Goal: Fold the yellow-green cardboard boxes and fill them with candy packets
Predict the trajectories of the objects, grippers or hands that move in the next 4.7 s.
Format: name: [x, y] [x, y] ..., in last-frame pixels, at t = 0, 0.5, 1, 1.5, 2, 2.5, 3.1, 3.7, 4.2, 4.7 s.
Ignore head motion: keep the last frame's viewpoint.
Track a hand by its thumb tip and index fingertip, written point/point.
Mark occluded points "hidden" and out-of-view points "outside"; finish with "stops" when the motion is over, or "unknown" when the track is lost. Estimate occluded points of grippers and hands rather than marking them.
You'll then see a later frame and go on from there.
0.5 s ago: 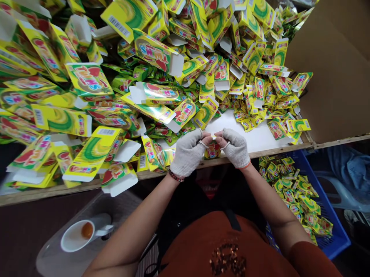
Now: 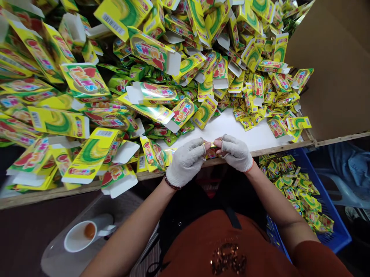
yellow-green cardboard box: [212, 149] [350, 193] hidden hidden hidden hidden hidden hidden hidden hidden
yellow-green cardboard box: [205, 112] [205, 112] [205, 112] [205, 112] [205, 112] [205, 112] [217, 129] [218, 142] [219, 144] [219, 139]
bunch of small candy packets: hidden hidden [235, 127] [228, 137] [219, 146] [220, 144] [247, 132] [233, 139] [230, 141] hidden
left hand: [205, 153]/[213, 146] [198, 141]/[197, 133] [197, 141]/[196, 136] [199, 135]/[196, 131] [198, 143]/[195, 147] [219, 143]/[212, 143] [210, 133]/[213, 130] [217, 149]/[217, 135] [218, 151]/[220, 136] [221, 146]/[220, 128]
right hand: [217, 151]/[209, 146] [277, 120]/[257, 119] [239, 132]/[239, 130] [230, 142]/[231, 138] [221, 146]/[220, 144] [219, 143]/[222, 135] [250, 128]/[249, 127] [230, 136]/[230, 136] [231, 143]/[227, 138] [223, 144]/[218, 142]

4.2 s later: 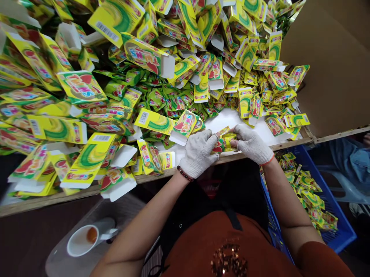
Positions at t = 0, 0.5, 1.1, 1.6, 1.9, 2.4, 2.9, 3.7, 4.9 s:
yellow-green cardboard box: [216, 145] [215, 139] [211, 144] [209, 147] [209, 147] [208, 150] [326, 160] hidden hidden
yellow-green cardboard box: [184, 125] [184, 125] [184, 125] [184, 125] [184, 125] [184, 125] [184, 125] [184, 125] [203, 136]
bunch of small candy packets: hidden hidden hidden hidden hidden hidden [224, 136] [216, 138] [231, 139]
left hand: [215, 151]/[218, 136] [218, 147]/[216, 128] [208, 141]/[207, 137] [206, 138]/[206, 139] [204, 139]/[205, 140] [204, 146]/[206, 146] [197, 143]/[196, 140] [212, 135]/[211, 141] [201, 139]/[202, 129]
right hand: [228, 143]/[224, 138] [220, 144]/[215, 143] [217, 142]/[215, 139] [212, 137]/[210, 139] [211, 137]/[210, 140] [213, 146]/[208, 145] [264, 122]/[245, 124] [219, 139]/[224, 138] [232, 131]/[233, 130]

